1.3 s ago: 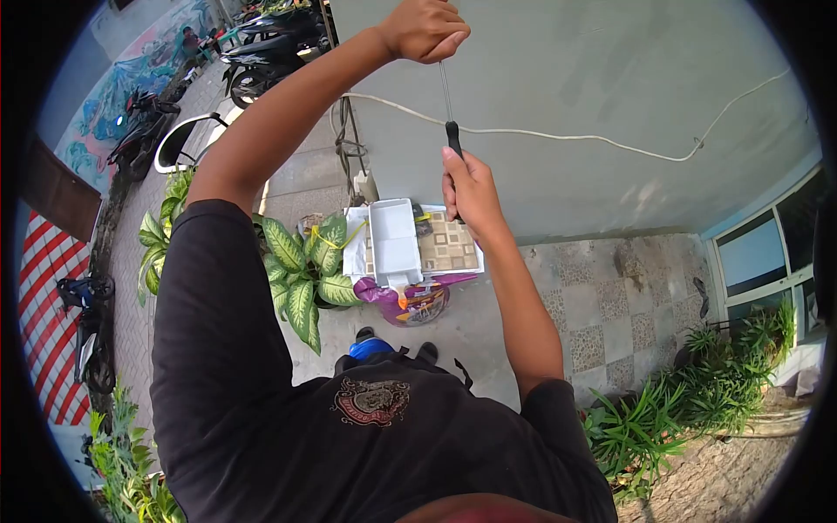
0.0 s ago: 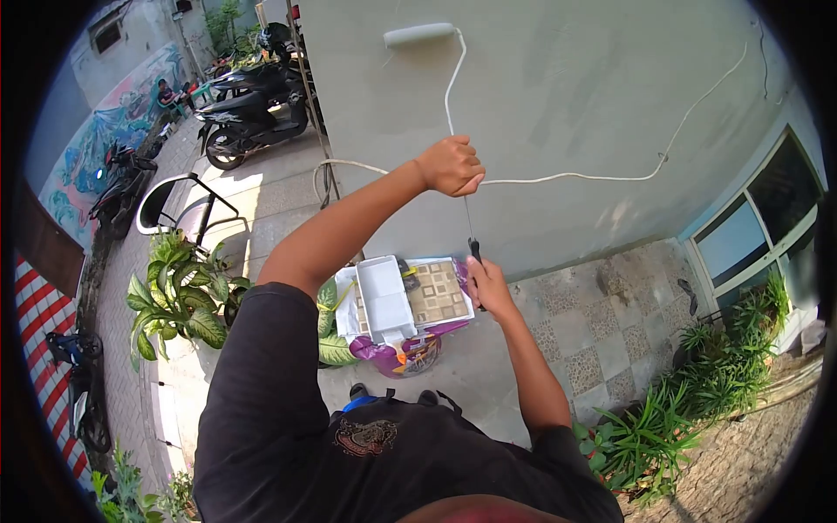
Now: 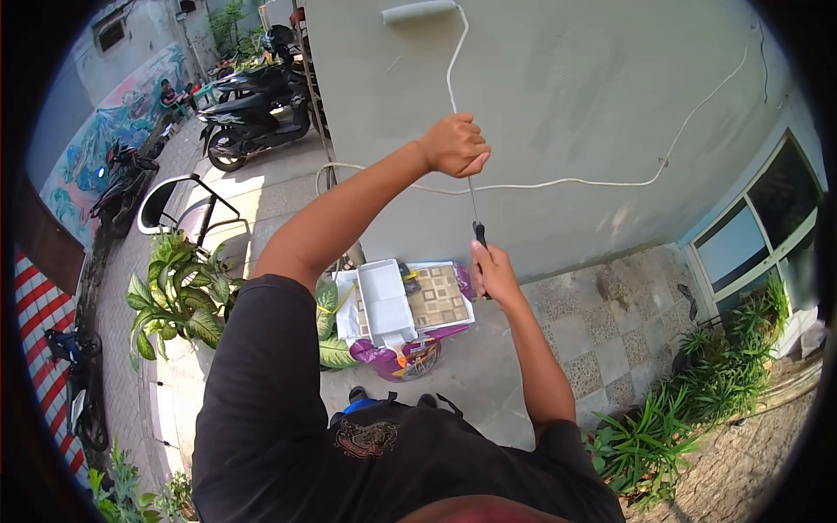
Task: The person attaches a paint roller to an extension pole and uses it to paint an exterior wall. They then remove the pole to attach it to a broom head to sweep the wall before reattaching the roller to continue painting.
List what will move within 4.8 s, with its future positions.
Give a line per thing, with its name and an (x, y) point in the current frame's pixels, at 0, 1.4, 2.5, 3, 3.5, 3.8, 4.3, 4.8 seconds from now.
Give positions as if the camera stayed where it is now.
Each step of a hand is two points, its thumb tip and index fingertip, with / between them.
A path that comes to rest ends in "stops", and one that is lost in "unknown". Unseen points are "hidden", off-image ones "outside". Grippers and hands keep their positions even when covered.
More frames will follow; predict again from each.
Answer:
long-handled paint roller: (463, 141) (437, 156) (412, 255) (389, 291) (422, 293) (397, 351) (309, 396) (158, 152)
dark gray electrical cable: (316, 120) (316, 120) (316, 120) (316, 120) (316, 120) (316, 120) (253, 95) (221, 94)
left hand: (482, 155)/(465, 156) (457, 176)/(442, 175) (270, 328)/(270, 320) (229, 312)/(232, 305) (278, 194)/(284, 175) (331, 103)/(321, 74) (256, 74)/(267, 88) (230, 62)/(238, 78)
right hand: (474, 243)/(475, 266) (438, 267)/(437, 289) (387, 360)/(389, 371) (348, 374)/(348, 385) (361, 377)/(361, 388) (325, 413)/(322, 425) (260, 422)/(257, 428) (161, 311)/(173, 299)

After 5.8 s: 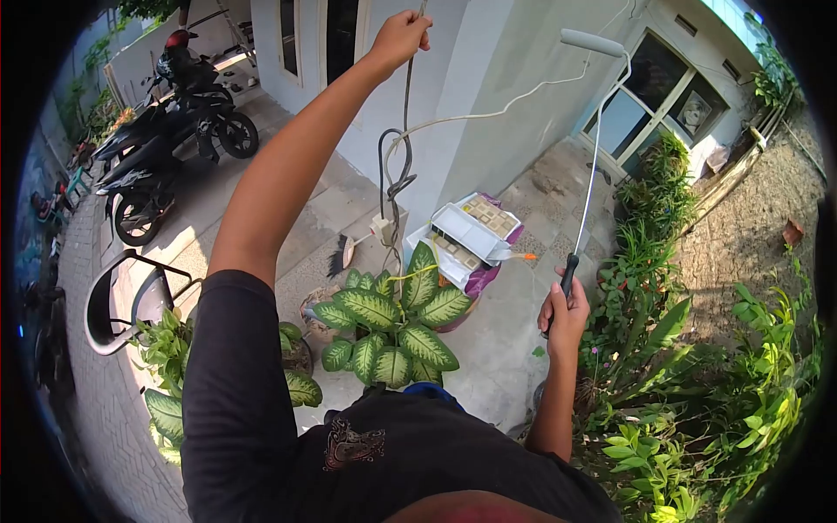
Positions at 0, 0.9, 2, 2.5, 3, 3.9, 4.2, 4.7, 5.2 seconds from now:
long-handled paint roller: (592, 170) (533, 220) (532, 307) (525, 307) (578, 317) (585, 194) (562, 152) (543, 111) (589, 28)
dark gray electrical cable: (407, 105) (422, 112) (450, 129) (450, 129) (450, 129) (450, 129) (450, 129) (450, 129) (441, 83)
left hand: (429, 19)/(429, 30) (449, 24)/(444, 30) (454, 171)/(463, 167) (451, 379)/(462, 378) (546, 387)/(551, 382) (559, 250)/(562, 246) (555, 220)/(557, 213) (500, 88)/(481, 72) (470, 67)/(469, 73)
right hand: (554, 283)/(554, 271) (511, 330)/(515, 317) (470, 385)/(481, 375) (473, 379)/(481, 369) (556, 396)/(557, 383) (568, 271)/(566, 263) (570, 230)/(563, 233) (574, 191)/(570, 193) (601, 89)/(590, 75)

